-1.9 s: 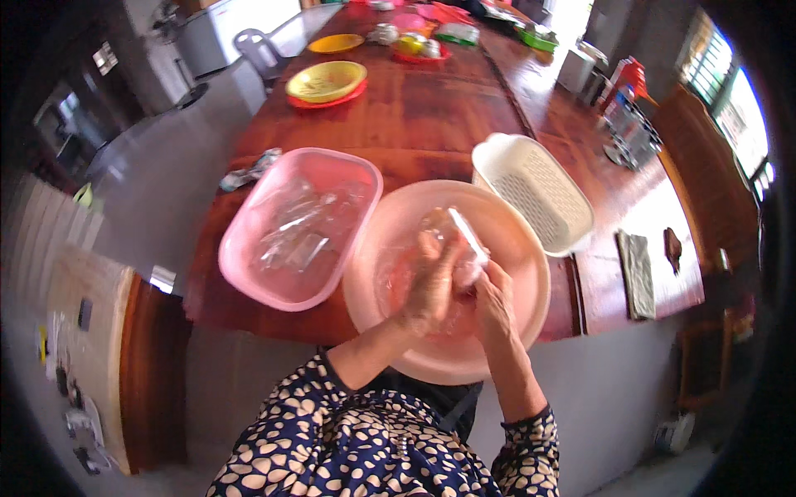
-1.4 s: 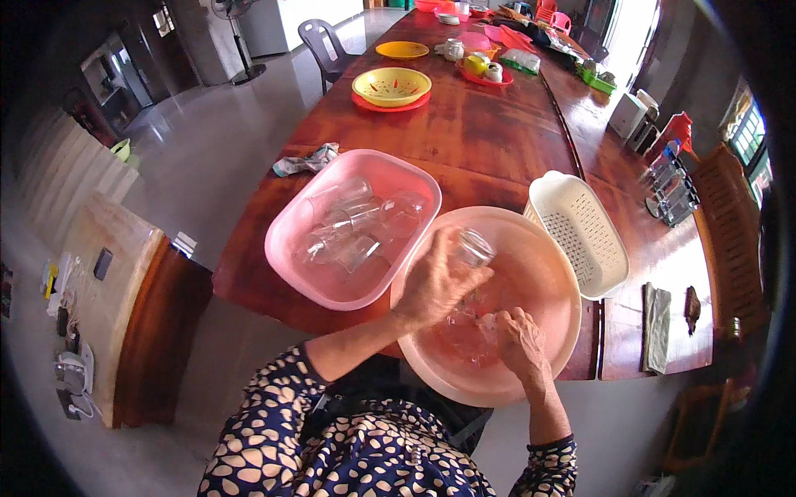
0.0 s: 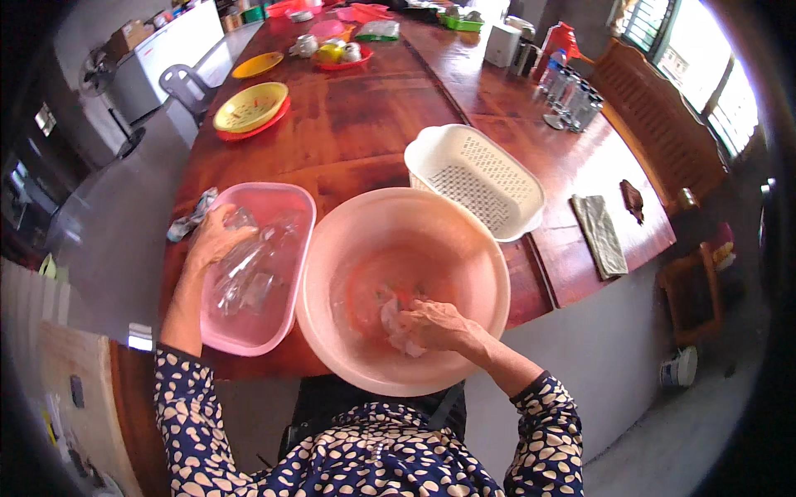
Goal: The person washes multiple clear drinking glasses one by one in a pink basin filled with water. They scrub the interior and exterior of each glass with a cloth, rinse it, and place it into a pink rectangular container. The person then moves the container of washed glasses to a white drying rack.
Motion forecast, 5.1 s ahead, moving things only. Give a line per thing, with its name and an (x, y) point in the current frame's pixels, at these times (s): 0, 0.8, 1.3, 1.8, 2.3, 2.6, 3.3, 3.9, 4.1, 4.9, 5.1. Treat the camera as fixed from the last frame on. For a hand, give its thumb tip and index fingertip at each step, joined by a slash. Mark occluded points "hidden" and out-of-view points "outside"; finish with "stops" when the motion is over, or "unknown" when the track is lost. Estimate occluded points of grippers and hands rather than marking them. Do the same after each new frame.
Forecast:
thin pale washcloth: (399, 324) (544, 189) stops
round peach-pink basin: (403, 291) (403, 291) (403, 291) (401, 292) (419, 295) (497, 281) (545, 226) (548, 177) (546, 170) stops
white perforated basket: (474, 180) (474, 180) (459, 169) (420, 147) (420, 147) (420, 147) (420, 147) (420, 147) (420, 147) (399, 191) (394, 227)
gray and white cloth: (192, 217) (192, 217) (192, 217) (192, 217) (192, 217) (192, 217) (192, 217) (192, 217) (192, 217) (192, 217) (207, 210)
left hand: (252, 233)/(231, 209) (312, 348)/(298, 346) (328, 375)/(313, 373) (331, 352)/(343, 348) (356, 361)/(359, 331) (425, 327)/(429, 302) (492, 228)/(495, 232) (424, 289)/(422, 287) (398, 313)/(394, 301) (183, 220)/(179, 214) (209, 217)/(202, 197)
right hand: (405, 329)/(399, 311) (531, 234)/(526, 243) (495, 212)/(491, 220) (485, 235)/(475, 238) (506, 315)/(505, 281) (580, 324)/(585, 289) (585, 281)/(590, 267) (590, 221)/(584, 221) (600, 216)/(619, 219) (405, 254)/(406, 257) (390, 311)/(390, 307)

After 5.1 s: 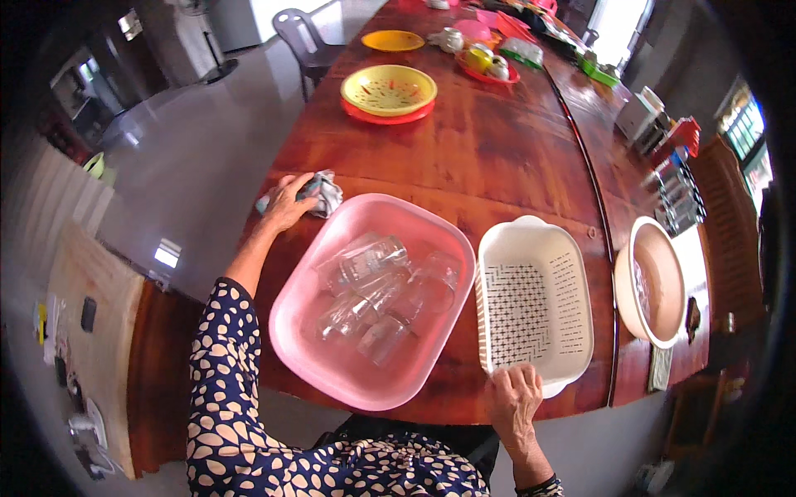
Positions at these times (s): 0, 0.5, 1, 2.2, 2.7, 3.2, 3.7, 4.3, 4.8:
white perforated basket: (534, 306) (520, 338) (535, 358) (535, 358) (535, 358) (556, 359) (595, 352) (480, 367) (435, 356)
pink rectangular container: (372, 301) (372, 301) (372, 301) (372, 301) (372, 301) (365, 289) (446, 323) (587, 343) (568, 367)
gray and white cloth: (316, 194) (279, 188) (431, 369) (526, 385) (584, 390) (580, 406) (612, 416) (569, 397) (536, 407)
left hand: (314, 201)/(310, 174) (275, 182)/(267, 173) (397, 362)/(396, 320) (528, 395)/(530, 373) (358, 359)/(311, 324) (314, 352)/(304, 312) (395, 382)/(380, 343) (471, 407)/(474, 375) (295, 402)/(329, 361)
right hand: (495, 379)/(498, 378) (448, 418)/(460, 410) (437, 440)/(454, 396) (496, 417)/(538, 380) (586, 382)/(601, 366) (582, 395)/(586, 369) (617, 406)/(626, 375) (555, 404)/(560, 364) (524, 405)/(535, 366)

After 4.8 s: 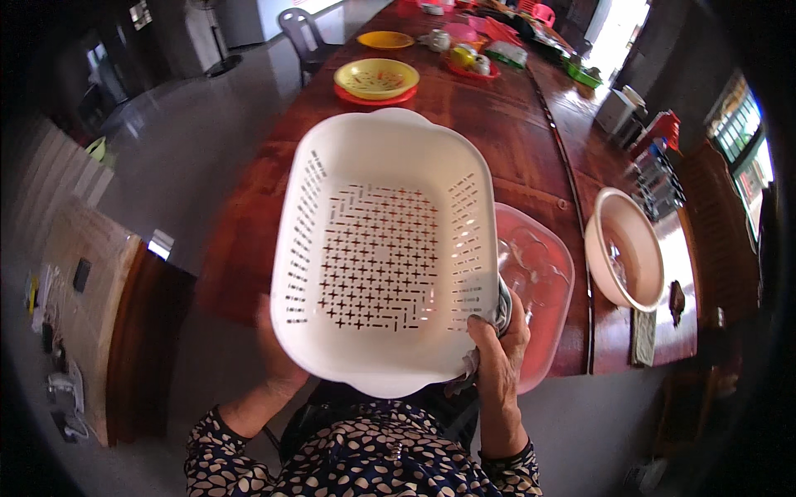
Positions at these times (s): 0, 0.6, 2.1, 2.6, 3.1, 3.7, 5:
white perforated basket: (384, 252) (365, 249) stops
gray and white cloth: (493, 326) (479, 337) (524, 347) (520, 346) (558, 337) (578, 361) (516, 289)
clear glass with red logo: hidden (544, 237) (544, 237) (532, 240) (540, 226) (541, 261) (532, 289)
left hand: (257, 299)/(294, 270) (295, 298)/(303, 275) (468, 243)/(475, 207) (506, 261)/(535, 235) (520, 210)/(523, 216) (532, 292)/(500, 245) (485, 248)/(516, 270)
right hand: (478, 319)/(488, 283) (467, 346)/(487, 312) (525, 356)/(542, 331) (522, 352)/(531, 333) (560, 344)/(575, 325) (587, 362)/(599, 346) (499, 322)/(529, 288)

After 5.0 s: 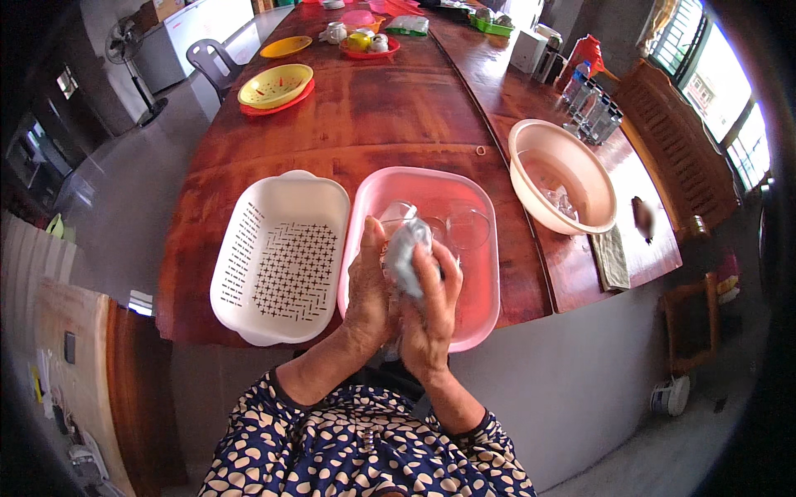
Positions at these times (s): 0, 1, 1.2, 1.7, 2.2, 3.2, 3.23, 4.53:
gray and white cloth: (407, 256) (402, 243) (394, 237) (405, 232) (393, 255) (424, 274) (426, 274) (411, 279)
clear glass with red logo: (393, 255) (378, 273) (375, 261) (381, 263) (367, 259) (391, 284) (392, 284) (377, 278)
left hand: (362, 225)/(410, 236) (352, 244)/(401, 237) (336, 229)/(393, 223) (343, 233)/(396, 223) (347, 244)/(391, 234) (416, 306)/(410, 250) (415, 306)/(409, 251) (367, 259)/(380, 239)
right hand: (403, 293)/(417, 251) (403, 264)/(414, 220) (396, 264)/(404, 219) (409, 243)/(413, 207) (386, 297)/(407, 241) (423, 303)/(415, 274) (424, 302)/(415, 273) (398, 286)/(412, 267)

